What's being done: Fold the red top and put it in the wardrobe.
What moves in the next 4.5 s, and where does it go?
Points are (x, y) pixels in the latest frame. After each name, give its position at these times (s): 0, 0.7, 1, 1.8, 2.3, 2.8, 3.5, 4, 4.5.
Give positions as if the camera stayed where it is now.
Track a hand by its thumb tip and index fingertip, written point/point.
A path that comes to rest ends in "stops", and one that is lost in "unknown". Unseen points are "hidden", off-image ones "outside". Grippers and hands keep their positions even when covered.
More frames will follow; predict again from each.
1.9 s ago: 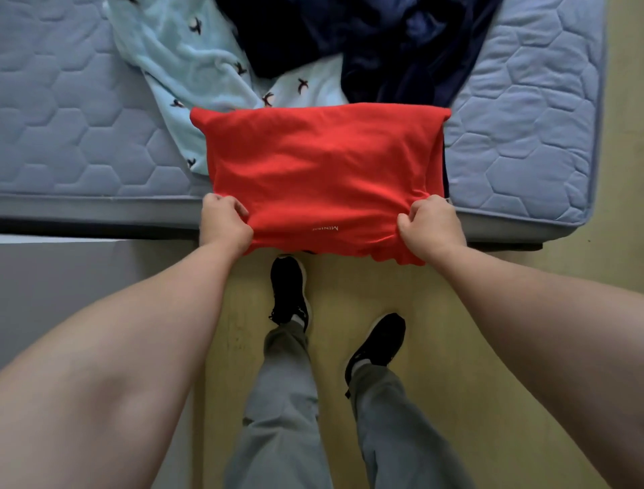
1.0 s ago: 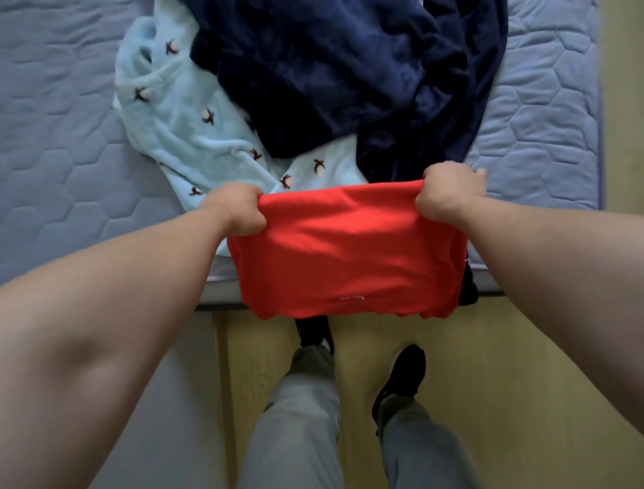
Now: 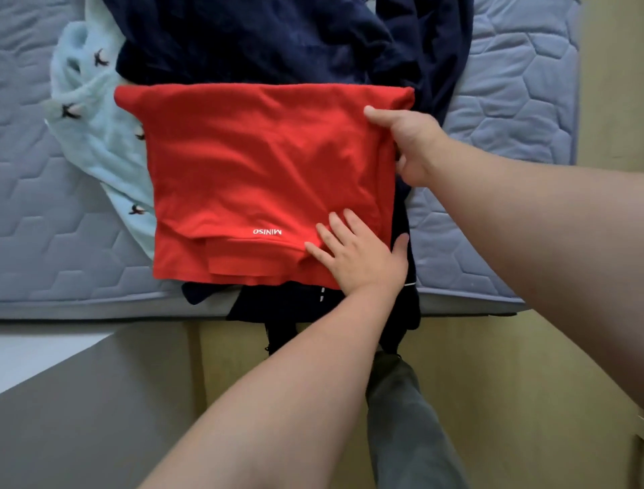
red top: (270, 181) (353, 178) (356, 191) (302, 200) (317, 186) (328, 204) hidden hidden hidden
left hand: (405, 238)/(345, 216) (445, 244)/(437, 220) (420, 255)/(441, 241) (257, 239)/(256, 226) (291, 176)/(289, 178) (245, 115)/(261, 143) unknown
right hand: (358, 116)/(362, 123) (504, 104)/(513, 95) (485, 85)/(505, 74) (254, 95)/(279, 92) (354, 171)/(361, 190) (459, 122)/(452, 159) unknown

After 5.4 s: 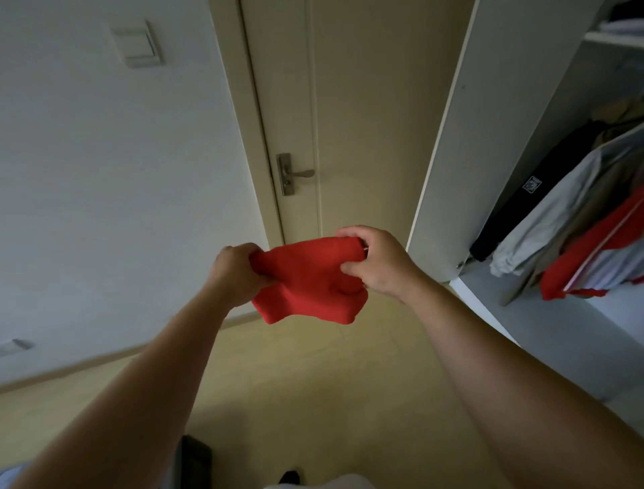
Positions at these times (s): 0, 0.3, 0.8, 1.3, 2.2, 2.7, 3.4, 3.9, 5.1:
red top: (310, 280) (320, 263) (346, 276) (379, 281) (375, 279) (384, 316) (393, 300) (396, 289) (444, 232)
left hand: (271, 280)/(263, 259) (281, 280)/(291, 251) (332, 233)/(354, 217) (364, 247)/(366, 234) (376, 248)/(382, 236) (348, 229)/(356, 230) (338, 258)/(362, 297) (356, 239)/(375, 243) (403, 206)/(415, 177)
right hand: (344, 270)/(333, 233) (332, 217)/(326, 188) (351, 225)/(348, 200) (402, 250)/(402, 228) (383, 283)/(397, 247) (394, 295)/(390, 292) (417, 263)/(409, 262) (440, 239)/(426, 242) (517, 239)/(521, 211)

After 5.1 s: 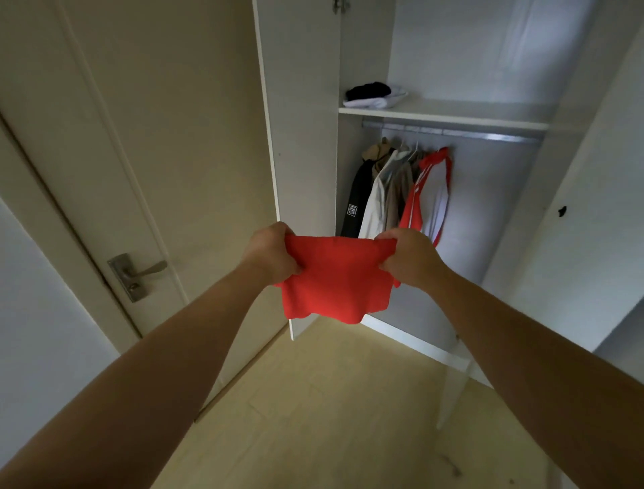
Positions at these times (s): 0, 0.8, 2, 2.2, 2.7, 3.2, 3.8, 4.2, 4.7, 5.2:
red top: (336, 276) (385, 223) (417, 92) (421, 90) (420, 95) (414, 94) (416, 94) (413, 94) (415, 96) (420, 92)
left hand: (294, 268)/(292, 240) (353, 189)/(352, 198) (398, 89)/(404, 82) (395, 85)/(408, 87) (415, 99)/(417, 98) (407, 92)/(415, 83) (405, 106)/(410, 96) (405, 87)/(411, 88) (411, 91)/(414, 85) (412, 70)/(416, 74)
right hand: (386, 261)/(377, 240) (433, 190)/(442, 182) (443, 89)/(453, 80) (444, 93)/(450, 84) (426, 100)/(432, 93) (423, 96)/(427, 88) (426, 97)/(430, 102) (428, 93)/(431, 99) (424, 99)/(432, 88) (445, 74)/(444, 74)

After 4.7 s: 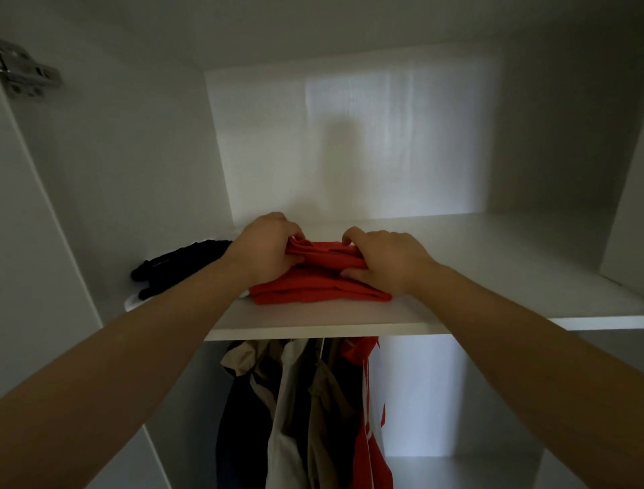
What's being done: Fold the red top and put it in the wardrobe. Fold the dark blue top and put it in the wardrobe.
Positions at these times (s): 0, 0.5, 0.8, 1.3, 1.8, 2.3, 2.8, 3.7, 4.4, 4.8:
red top: (319, 272) (322, 251) (312, 266) (319, 269) (331, 271) (329, 273) (324, 283) (371, 283) hidden hidden
left hand: (304, 258)/(304, 241) (285, 206)/(296, 211) (284, 242)/(292, 238) (268, 272)/(283, 271) (333, 301)/(321, 268) (333, 217)/(317, 241) (316, 253)/(313, 242) (542, 415)/(541, 422) unknown
right hand: (340, 272)/(347, 242) (358, 210)/(355, 208) (354, 246)/(347, 230) (361, 271)/(354, 267) (367, 277)/(362, 283) (350, 253)/(364, 268) (335, 257)/(350, 245) (584, 442)/(576, 463) unknown

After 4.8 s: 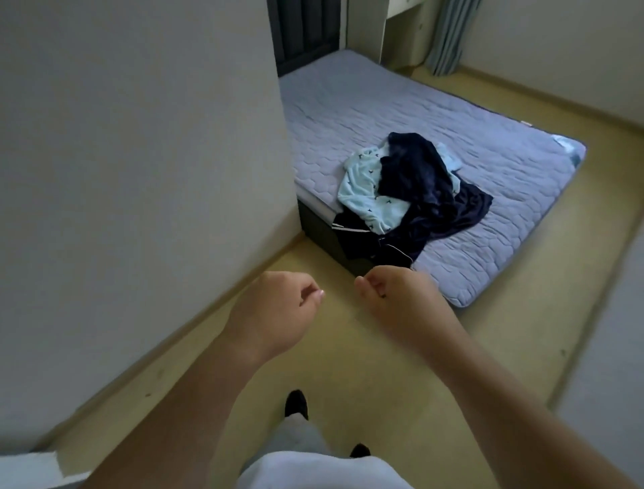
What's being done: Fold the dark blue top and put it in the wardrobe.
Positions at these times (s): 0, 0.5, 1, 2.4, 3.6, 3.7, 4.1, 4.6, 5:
dark blue velvet top: (416, 176) (416, 176) (416, 176) (416, 175) (421, 99) (423, 97) (431, 87) (422, 79) (432, 77)
left hand: (321, 288)/(318, 296) (354, 168)/(353, 174) (382, 141)/(373, 145) (395, 173)/(393, 176) outside outside outside outside outside
right hand: (359, 277)/(364, 300) (390, 171)/(395, 185) (408, 142)/(410, 154) (410, 190)/(411, 191) (466, 0)/(468, 3) outside outside (448, 53)/(448, 59) outside

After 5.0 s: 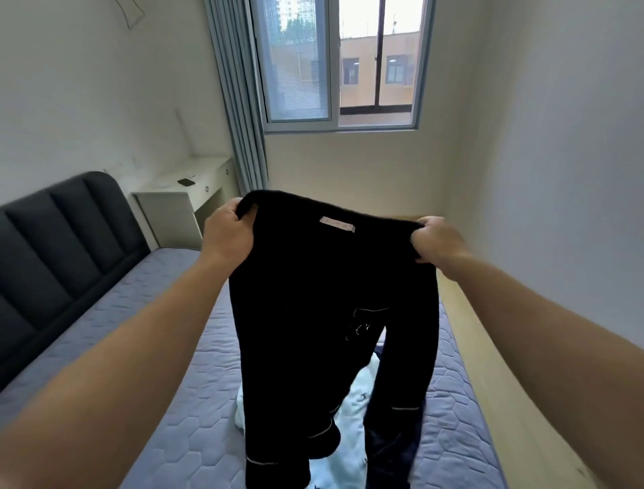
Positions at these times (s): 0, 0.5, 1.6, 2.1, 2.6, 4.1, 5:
dark blue velvet top: (322, 318) (335, 317) (317, 455) (311, 420) (310, 418) (361, 414) (360, 416)
left hand: (254, 201)/(257, 215) (259, 261)/(263, 261) (265, 378)/(247, 397) (279, 371)/(269, 387) (281, 345)/(271, 354) (402, 439)/(396, 432) (391, 420)/(398, 419)
right hand: (415, 240)/(404, 241) (429, 256)/(436, 258) (389, 405)/(414, 405) (357, 375)/(370, 378) (353, 352)/(363, 349) (440, 403)/(440, 409) (427, 416)/(410, 422)

